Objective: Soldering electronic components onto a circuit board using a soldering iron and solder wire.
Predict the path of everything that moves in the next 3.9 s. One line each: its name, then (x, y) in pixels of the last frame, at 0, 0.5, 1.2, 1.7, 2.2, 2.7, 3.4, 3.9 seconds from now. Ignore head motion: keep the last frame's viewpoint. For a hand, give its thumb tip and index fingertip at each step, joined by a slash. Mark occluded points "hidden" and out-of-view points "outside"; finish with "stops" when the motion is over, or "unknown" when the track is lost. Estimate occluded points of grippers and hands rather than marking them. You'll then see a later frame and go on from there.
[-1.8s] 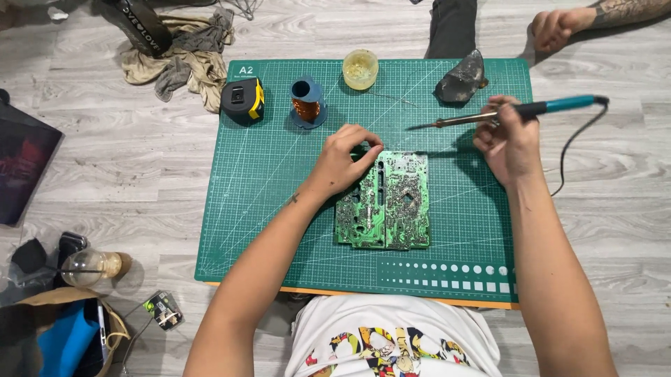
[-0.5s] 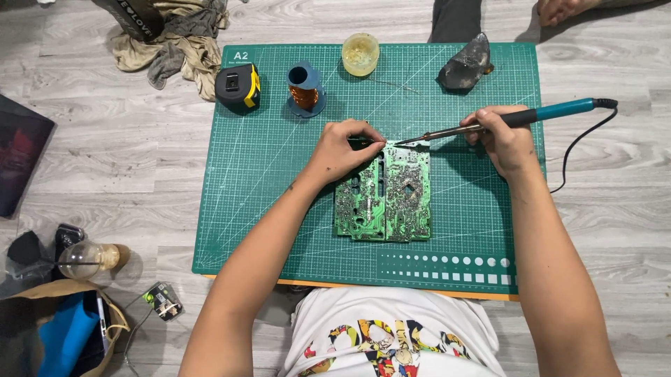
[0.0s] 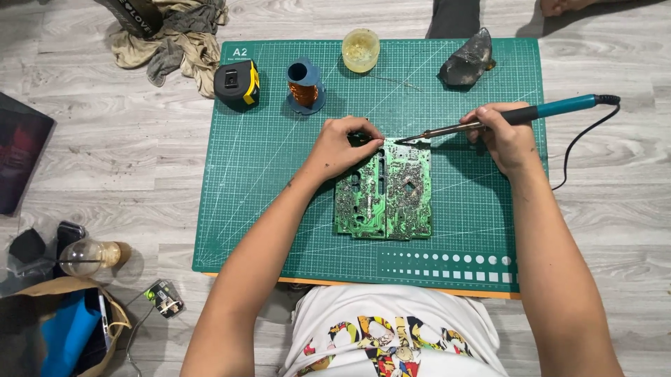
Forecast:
right hand: (477, 106)/(468, 120) (476, 107)/(466, 121) (478, 107)/(469, 120) (478, 108)/(468, 122) (475, 109)/(465, 121) (494, 103)/(484, 116) (478, 108)/(470, 122) (476, 109)/(468, 123)

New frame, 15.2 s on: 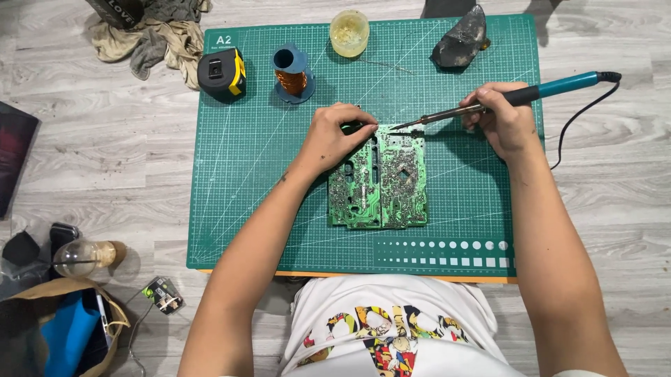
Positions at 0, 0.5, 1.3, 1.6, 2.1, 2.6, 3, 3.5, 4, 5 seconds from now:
soldering iron with teal handle: (497, 101) (495, 101) (492, 102) (501, 99) (488, 105) (480, 109) (480, 108) (484, 106) (482, 107) (443, 96)
left hand: (372, 129)/(377, 123) (370, 127)/(376, 122) (371, 126)/(375, 121) (370, 124)/(375, 118) (360, 128)/(366, 123) (360, 128)/(365, 122) (360, 128)/(365, 122) (358, 127)/(364, 121) (354, 130)/(360, 124) (388, 100)/(388, 100)
right hand: (477, 90)/(469, 103) (475, 90)/(467, 104) (468, 92)/(461, 104) (487, 83)/(473, 97) (464, 92)/(458, 107) (456, 95)/(451, 111) (457, 96)/(451, 110) (464, 91)/(457, 106) (460, 93)/(453, 104) (410, 114)/(409, 89)

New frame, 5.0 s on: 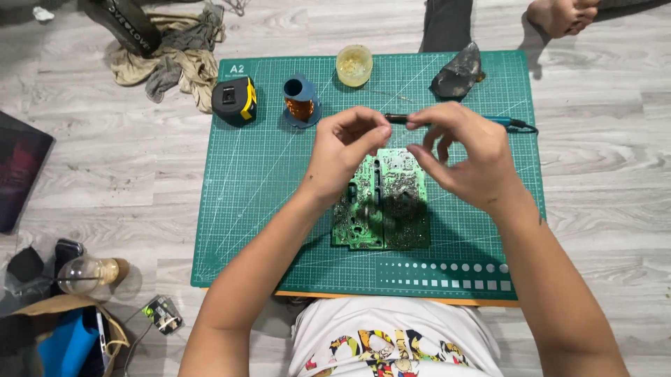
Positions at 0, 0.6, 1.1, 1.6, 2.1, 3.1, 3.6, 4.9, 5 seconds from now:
small piece of thin wire: hidden (429, 36) (431, 73) (426, 78) (421, 73) (416, 89) (415, 87) (423, 82) (424, 81)
left hand: (391, 128)/(390, 128) (424, 67)/(430, 31) (427, 82)/(426, 77) (421, 82)/(418, 81) (411, 81)/(418, 57) (407, 82)/(408, 93) (406, 78)/(407, 86) (418, 89)/(422, 78) (415, 80)/(422, 80)
right hand: (412, 141)/(410, 119) (440, 39)/(444, 37) (436, 69)/(440, 65) (429, 81)/(435, 74) (430, 62)/(437, 73) (415, 81)/(429, 89) (416, 80)/(427, 91) (431, 71)/(433, 81) (435, 73)/(434, 80)

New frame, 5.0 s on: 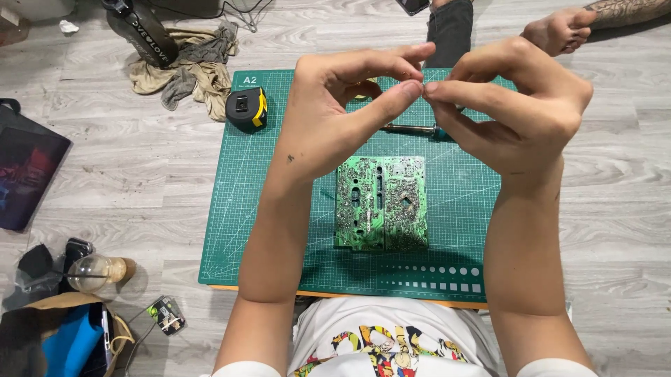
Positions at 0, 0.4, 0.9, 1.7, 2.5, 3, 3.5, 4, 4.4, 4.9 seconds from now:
small piece of thin wire: (423, 87) (415, 77) (408, 72) (421, 90) (407, 98) stops
left hand: (414, 85)/(420, 85) (387, 70)/(391, 74) (350, 56)/(363, 39) (407, 94)/(416, 89) (392, 92)/(384, 95) (401, 101)/(397, 104) (400, 106)/(392, 108) (400, 99)/(398, 91) (400, 98)/(392, 101) (396, 100)/(392, 101)
right hand: (432, 80)/(432, 86) (435, 76)/(438, 83) (447, 71)/(444, 86) (426, 88)/(436, 75) (422, 83)/(433, 82) (414, 93)/(414, 95) (413, 87)/(410, 100) (417, 86)/(419, 94) stops

